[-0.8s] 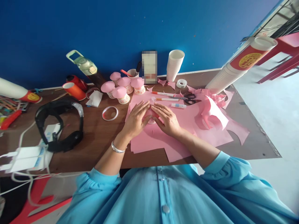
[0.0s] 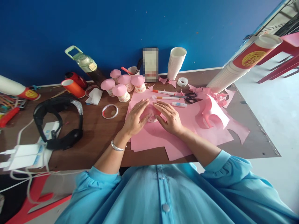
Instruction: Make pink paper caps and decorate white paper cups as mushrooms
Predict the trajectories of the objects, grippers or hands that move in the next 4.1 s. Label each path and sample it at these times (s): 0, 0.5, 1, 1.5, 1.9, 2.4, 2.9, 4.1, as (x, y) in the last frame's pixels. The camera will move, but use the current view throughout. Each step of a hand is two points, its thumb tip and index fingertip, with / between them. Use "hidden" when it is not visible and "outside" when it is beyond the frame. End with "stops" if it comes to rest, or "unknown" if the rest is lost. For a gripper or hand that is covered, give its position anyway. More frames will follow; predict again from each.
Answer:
left hand: (151, 115)/(151, 101) (142, 109)/(143, 98) (152, 121)/(150, 105) (152, 118)/(152, 112) (151, 121)/(149, 112) (152, 123)/(149, 108) (137, 107)/(135, 115) (144, 114)/(145, 101)
right hand: (155, 115)/(151, 105) (156, 115)/(152, 103) (146, 125)/(142, 112) (146, 126)/(142, 113) (146, 125)/(143, 112) (145, 125)/(143, 113) (147, 124)/(144, 112) (148, 126)/(144, 114)

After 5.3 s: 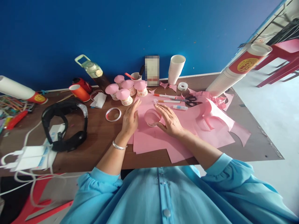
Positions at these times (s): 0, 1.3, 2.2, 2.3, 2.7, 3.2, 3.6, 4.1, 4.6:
white paper cup mushroom with pink cap: (152, 118) (152, 121) (146, 111) stops
left hand: (139, 111)/(141, 100) (153, 126)/(154, 112) (138, 116)/(137, 104) (134, 112)/(133, 105) (132, 107)/(128, 108) (134, 110)/(134, 98) (142, 118)/(150, 112) (156, 125)/(163, 123) (147, 136)/(148, 138)
right hand: (154, 124)/(153, 105) (152, 123)/(149, 109) (160, 114)/(159, 107) (161, 114)/(159, 109) (160, 116)/(157, 114) (159, 116)/(157, 114) (161, 117)/(157, 111) (161, 122)/(156, 122) (156, 131)/(154, 134)

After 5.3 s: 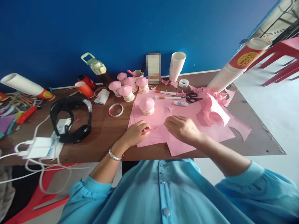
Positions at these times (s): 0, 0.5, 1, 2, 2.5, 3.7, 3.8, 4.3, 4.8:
white paper cup mushroom with pink cap: (147, 106) (147, 106) (147, 107) (156, 100) (159, 105) (163, 108) (163, 108) (161, 114) (162, 112)
small pink paper sliver: (164, 124) (228, 114) hidden hidden hidden hidden hidden hidden hidden
left hand: (146, 131)/(149, 131) (142, 120)/(141, 115) (151, 115)/(148, 110) (163, 109)/(154, 98) (161, 102)/(162, 84) (173, 108)/(176, 94) (171, 108)/(176, 98) (169, 112)/(174, 111) (169, 111)/(174, 108)
right hand: (168, 124)/(168, 128) (227, 113)/(228, 117) (165, 107)/(162, 109) (160, 112)/(156, 95) (154, 113)/(156, 102) (154, 118)/(157, 110) (154, 119)/(156, 110) (155, 121)/(152, 109) (155, 119)/(152, 106)

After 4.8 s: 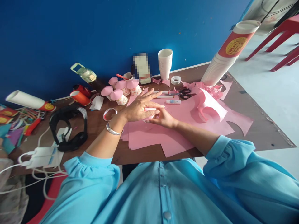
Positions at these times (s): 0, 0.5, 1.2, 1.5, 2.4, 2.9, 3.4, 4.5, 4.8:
white paper cup mushroom with pink cap: (149, 114) (151, 111) (150, 109) (148, 114) (152, 105) (149, 103) (134, 99) (130, 96) (130, 96)
left hand: (157, 112)/(163, 108) (157, 105)/(164, 103) (147, 98)/(151, 85) (158, 112)/(163, 99) (145, 100)/(147, 89) (151, 110)/(150, 102) (140, 105)/(131, 97) (133, 106)/(133, 106) (132, 107)/(132, 105)
right hand: (144, 121)/(142, 108) (145, 118)/(147, 107) (148, 116)/(144, 106) (147, 120)/(144, 112) (153, 109)/(146, 103) (155, 103)/(148, 105) (152, 112)/(151, 110) (152, 116)/(148, 116) (152, 117)/(148, 117)

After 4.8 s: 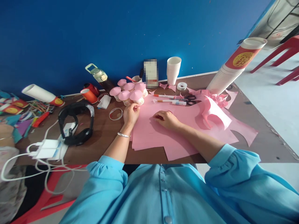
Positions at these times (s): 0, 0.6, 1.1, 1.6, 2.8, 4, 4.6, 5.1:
large curled pink paper offcut: (216, 113) (216, 113) (216, 113) (216, 113) (216, 113) (216, 113) (216, 110) (209, 112)
left hand: (138, 108)/(138, 107) (134, 107)/(131, 101) (140, 105)/(136, 103) (140, 103)/(134, 101) (149, 119)/(153, 117) (114, 121)/(116, 120) (120, 118)/(120, 116) (145, 120)/(148, 116)
right hand: (157, 119)/(153, 119) (157, 119)/(153, 119) (157, 119)/(153, 119) (156, 119)/(153, 119) (155, 118)/(157, 121) (160, 117)/(158, 120) (188, 109)/(184, 107) (212, 109)/(212, 100)

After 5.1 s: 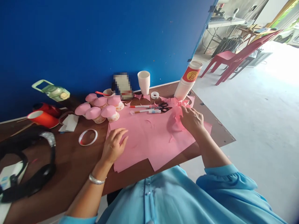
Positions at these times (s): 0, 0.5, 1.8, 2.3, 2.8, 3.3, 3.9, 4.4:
left hand: (126, 136)/(128, 131) (126, 139)/(129, 136) (145, 151)/(143, 133) (141, 147)/(143, 133) (118, 142)/(121, 138) (113, 147)/(114, 149) (112, 155)/(113, 154) (113, 162)/(113, 161)
right hand: (181, 114)/(180, 107) (178, 122)/(177, 122) (163, 129)/(158, 121) (161, 127)/(156, 121) (157, 135)/(153, 130) (144, 149)/(141, 146) (125, 150)/(127, 150) (134, 129)/(132, 131)

